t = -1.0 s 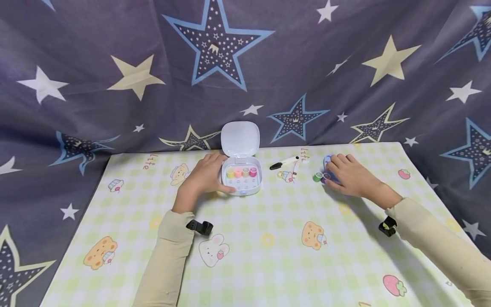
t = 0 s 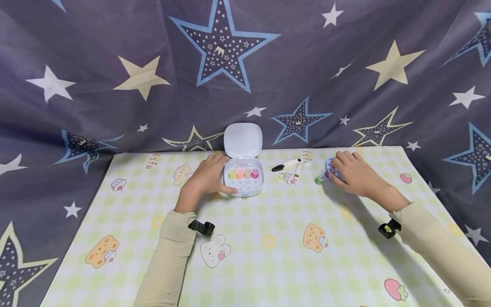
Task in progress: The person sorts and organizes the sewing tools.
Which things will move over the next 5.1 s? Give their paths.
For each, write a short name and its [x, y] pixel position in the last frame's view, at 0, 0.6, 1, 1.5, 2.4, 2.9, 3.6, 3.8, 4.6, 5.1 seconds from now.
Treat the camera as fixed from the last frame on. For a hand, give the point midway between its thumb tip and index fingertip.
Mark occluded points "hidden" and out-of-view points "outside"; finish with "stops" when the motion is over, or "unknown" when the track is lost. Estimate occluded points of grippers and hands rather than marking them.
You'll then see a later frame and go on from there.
purple thread spool: [328, 174] [298, 157] [275, 153] [245, 156] [237, 169] [236, 174] [234, 178] stops
right hand: [325, 171] [295, 157] [271, 152] [243, 154] [233, 168] [231, 173] [228, 177] [228, 179] stops

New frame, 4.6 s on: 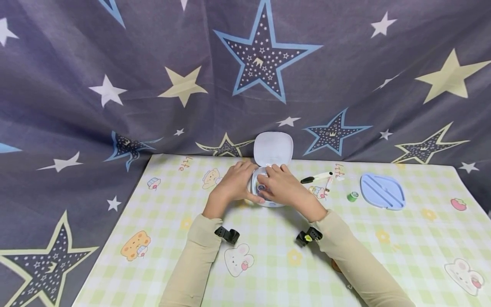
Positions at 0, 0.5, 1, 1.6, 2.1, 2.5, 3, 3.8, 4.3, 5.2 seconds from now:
right hand: [256, 188] [256, 189] [256, 188] [256, 187] [257, 186] [260, 178] [279, 155] [331, 168] [343, 183] [349, 190]

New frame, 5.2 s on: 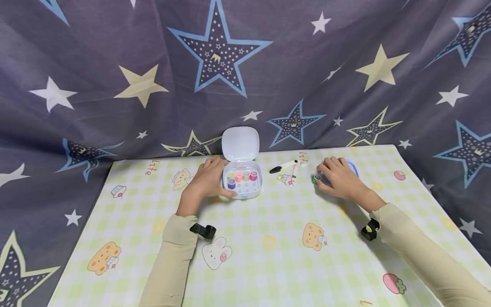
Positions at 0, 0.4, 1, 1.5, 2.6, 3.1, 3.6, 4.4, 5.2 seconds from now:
green thread spool: [315, 179] [315, 179] [315, 180] [312, 179] [279, 173] [261, 174] [245, 175] [240, 178] [239, 181]
right hand: [312, 176] [312, 176] [311, 177] [309, 176] [275, 170] [258, 171] [241, 172] [236, 178] [236, 179]

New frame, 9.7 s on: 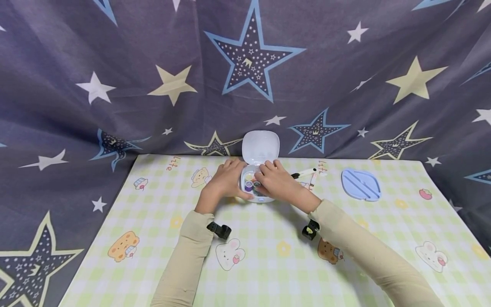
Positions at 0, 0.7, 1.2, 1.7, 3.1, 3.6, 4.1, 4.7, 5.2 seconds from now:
right hand: [253, 183] [256, 181] [289, 160] [338, 154] [348, 176] stops

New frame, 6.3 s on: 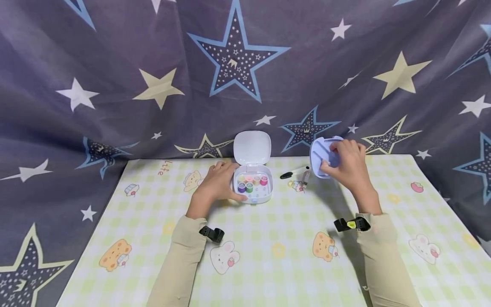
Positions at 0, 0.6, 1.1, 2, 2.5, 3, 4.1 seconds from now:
blue plastic insert tray: [328, 158] [308, 160] [285, 164] [256, 169] [253, 174] [252, 176] [250, 179]
right hand: [321, 156] [302, 158] [280, 161] [252, 165] [251, 171] [249, 174] [246, 178]

